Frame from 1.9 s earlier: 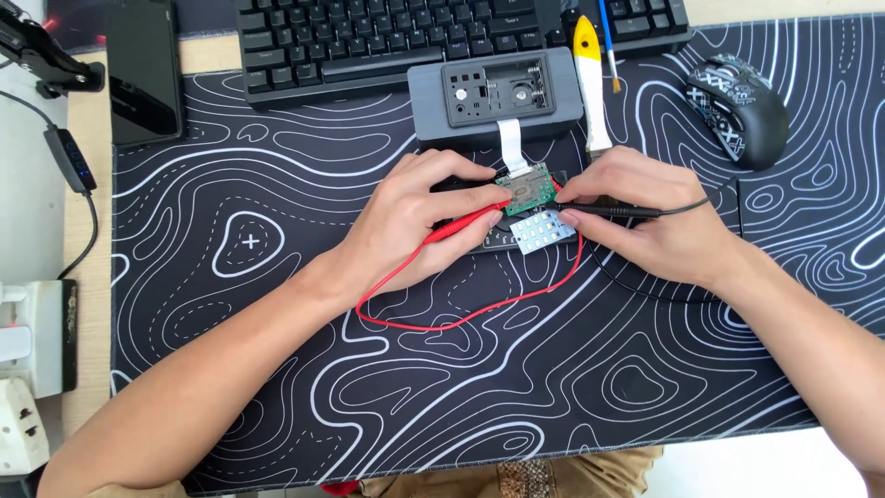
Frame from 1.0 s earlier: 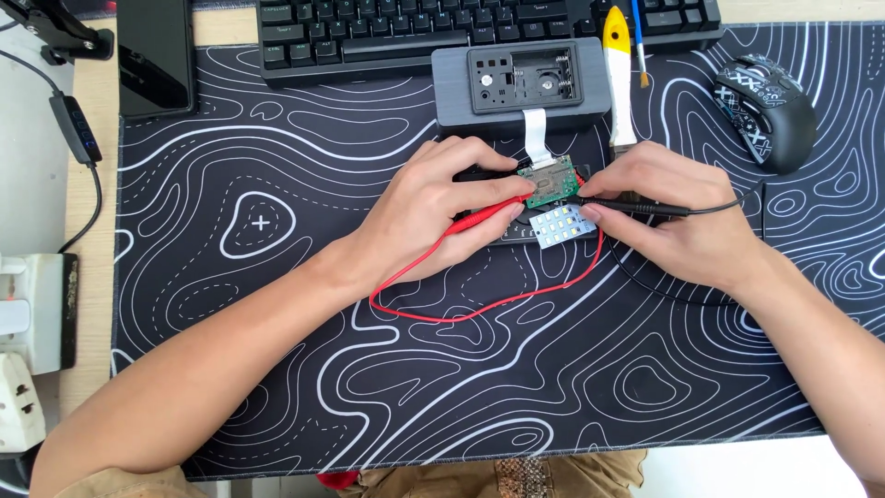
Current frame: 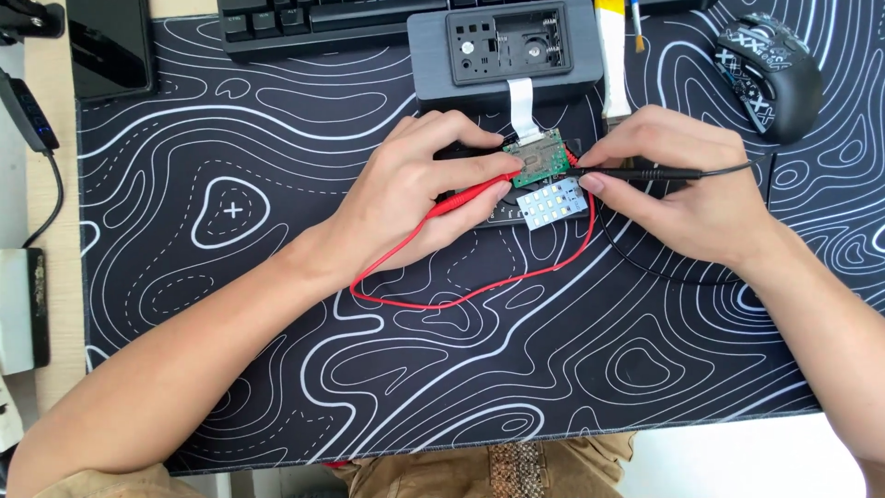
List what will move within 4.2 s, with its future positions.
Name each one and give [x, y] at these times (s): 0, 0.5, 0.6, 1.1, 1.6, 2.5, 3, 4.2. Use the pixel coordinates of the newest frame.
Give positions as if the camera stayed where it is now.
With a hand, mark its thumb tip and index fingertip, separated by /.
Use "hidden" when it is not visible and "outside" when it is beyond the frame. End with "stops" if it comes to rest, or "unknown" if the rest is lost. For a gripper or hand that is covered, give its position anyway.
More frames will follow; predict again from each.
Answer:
black multimeter probe: [640, 173] [642, 153] [637, 157] stops
right hand: [581, 183]/[582, 163] [589, 152]/[591, 139] [583, 157]/[582, 143] [584, 161]/[583, 144] stops

